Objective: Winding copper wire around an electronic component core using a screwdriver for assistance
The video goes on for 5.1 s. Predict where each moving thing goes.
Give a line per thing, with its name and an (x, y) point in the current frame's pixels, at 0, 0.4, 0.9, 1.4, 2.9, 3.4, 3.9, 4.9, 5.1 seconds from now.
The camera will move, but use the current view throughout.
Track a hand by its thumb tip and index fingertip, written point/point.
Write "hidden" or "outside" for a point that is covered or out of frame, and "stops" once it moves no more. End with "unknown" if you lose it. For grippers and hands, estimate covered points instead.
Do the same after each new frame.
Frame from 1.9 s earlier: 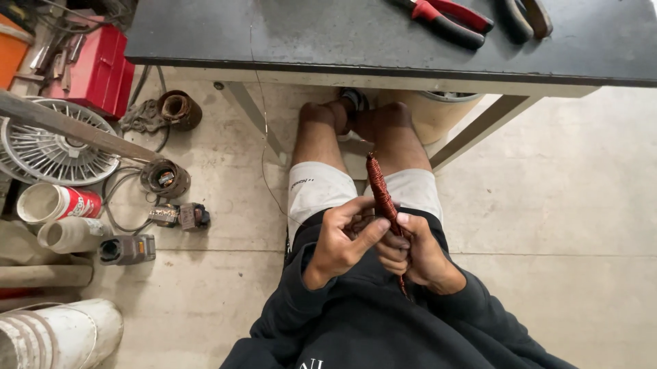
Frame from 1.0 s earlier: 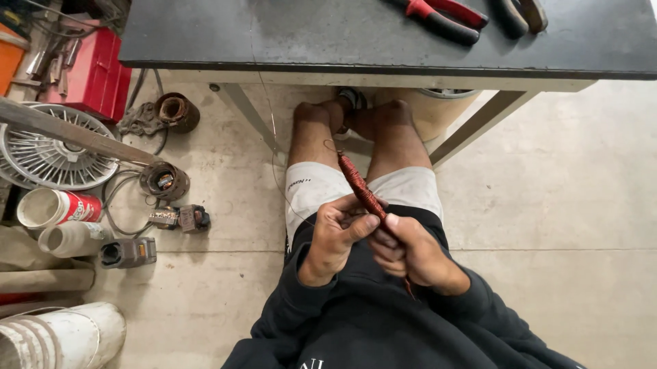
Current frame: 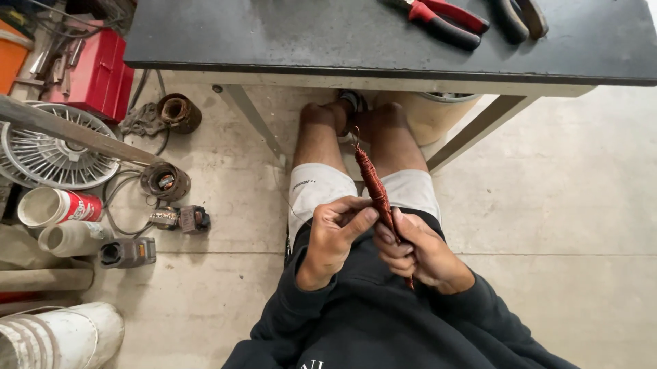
elongated coil of copper wire: (387, 215) (390, 223) (386, 217) (391, 226) (381, 212) (389, 222) (375, 206) (386, 228) (383, 229)
left hand: (379, 211)/(379, 207) (383, 215)/(392, 204) (384, 216)/(380, 200) (389, 218)/(392, 203) (388, 219)/(383, 203) (388, 217)/(382, 210) (383, 215)/(375, 202) (381, 230)/(387, 224) (377, 223)/(383, 221)
right hand: (401, 208)/(393, 238) (399, 215)/(408, 245) (399, 212)/(381, 236) (399, 221)/(408, 245) (394, 212)/(375, 224) (402, 208)/(392, 242) (386, 213)/(373, 227) (395, 222)/(400, 252) (392, 222)/(399, 250)

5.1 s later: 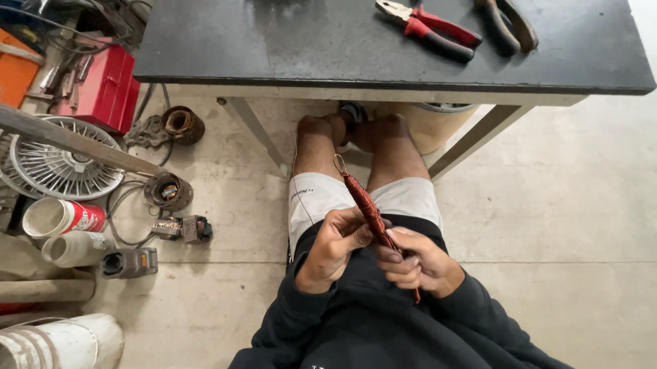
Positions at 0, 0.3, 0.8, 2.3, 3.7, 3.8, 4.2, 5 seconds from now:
elongated coil of copper wire: (382, 233) (378, 218) (384, 229) (377, 224) (377, 217) (378, 220) (376, 222) (373, 223)
left hand: (376, 226)/(381, 224) (371, 212)/(376, 206) (374, 216)/(378, 211) (375, 219)/(378, 215) (377, 222)/(377, 208) (379, 227)/(376, 210) (378, 234)/(375, 215) (380, 230)/(382, 217)
right hand: (390, 225)/(398, 253) (385, 221)/(369, 229) (391, 214)/(393, 243) (386, 211)/(382, 241) (386, 224)/(381, 213) (383, 230)/(382, 213) (377, 236)/(381, 217) (392, 224)/(384, 233)

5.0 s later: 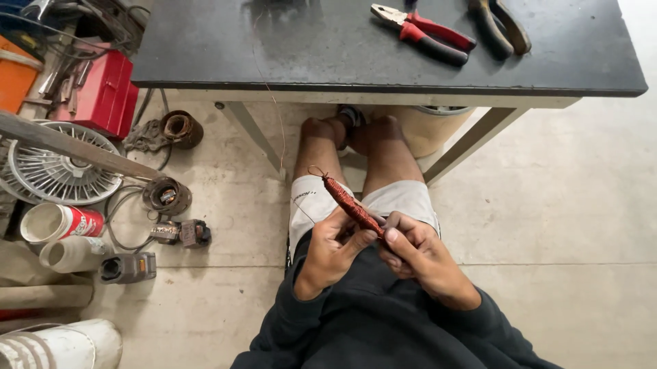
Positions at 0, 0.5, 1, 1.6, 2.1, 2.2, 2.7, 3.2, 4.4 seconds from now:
left hand: (379, 232)/(382, 220) (368, 229)/(369, 212) (370, 224)/(376, 214) (370, 225)/(377, 218) (366, 214)/(371, 212) (363, 213)/(370, 210) (360, 211)/(368, 206) (362, 225)/(375, 218) (366, 216)/(374, 216)
right hand: (391, 226)/(384, 235) (381, 237)/(384, 231) (386, 222)/(375, 227) (389, 225)/(382, 248) (376, 229)/(366, 220) (371, 229)/(364, 214) (373, 227)/(365, 216) (386, 223)/(381, 254) (391, 216)/(386, 252)

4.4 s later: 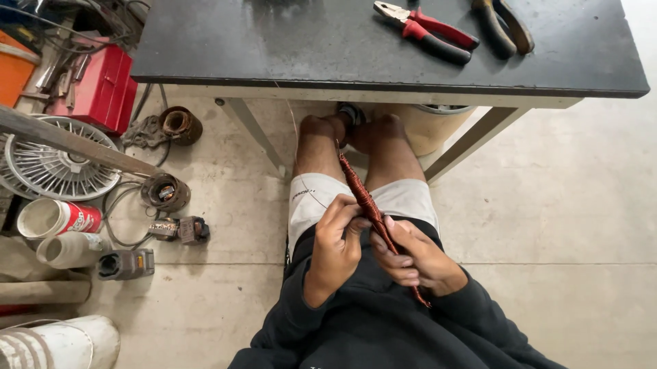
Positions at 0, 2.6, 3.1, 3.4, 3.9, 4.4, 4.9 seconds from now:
elongated coil of copper wire: (380, 225) hidden hidden hidden (370, 240) (379, 212) (377, 215)
right hand: (393, 217)/(388, 252) (504, 14)/outside (500, 25)/(504, 19) (457, 53)/(449, 28) (438, 245)/(420, 217) (387, 235)/(384, 218) (393, 224)/(378, 246)

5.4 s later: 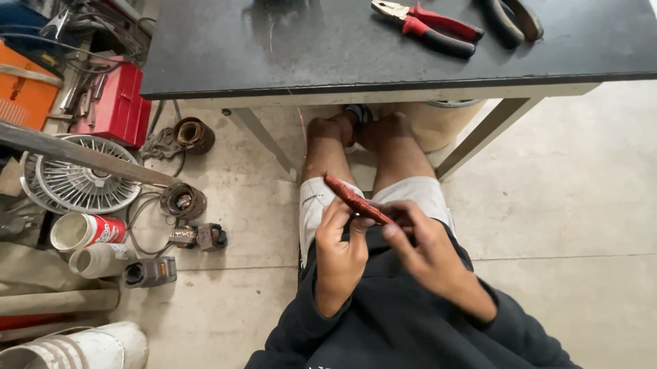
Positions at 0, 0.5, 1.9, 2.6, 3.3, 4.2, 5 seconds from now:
elongated coil of copper wire: (378, 216) (379, 219) (371, 219) (365, 204) (364, 206) (374, 188) (367, 137)
left hand: (371, 217)/(375, 204) (368, 209)/(374, 212) (361, 208)/(376, 208) (360, 197)/(356, 196) (355, 197)/(364, 191) (365, 176)/(375, 170) (365, 133)/(364, 132)
right hand: (384, 226)/(380, 205) (395, 216)/(386, 244) (387, 214)/(392, 240) (380, 204)/(364, 226) (380, 202)/(382, 229) (386, 177)/(383, 207) (387, 145)/(372, 175)

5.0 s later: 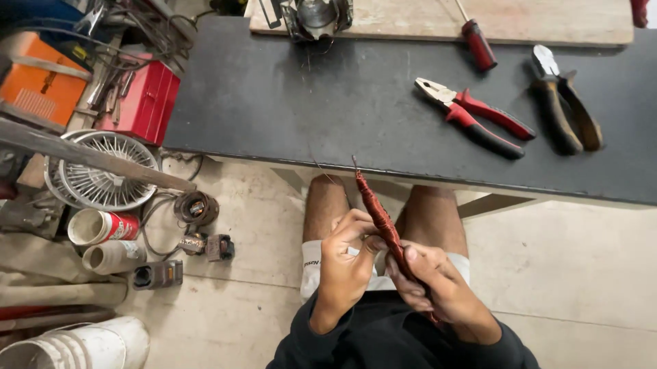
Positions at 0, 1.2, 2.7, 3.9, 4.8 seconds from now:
elongated coil of copper wire: (391, 238) (400, 233) (397, 217) (402, 201) (387, 192)
left hand: (390, 239)/(390, 234) (397, 225)/(408, 224) (398, 219)/(392, 210) (389, 208)/(392, 198) (381, 193)/(384, 187)
right hand: (411, 249)/(392, 273) (417, 241)/(415, 267) (407, 232)/(391, 233) (414, 214)/(400, 240) (398, 213)/(383, 208)

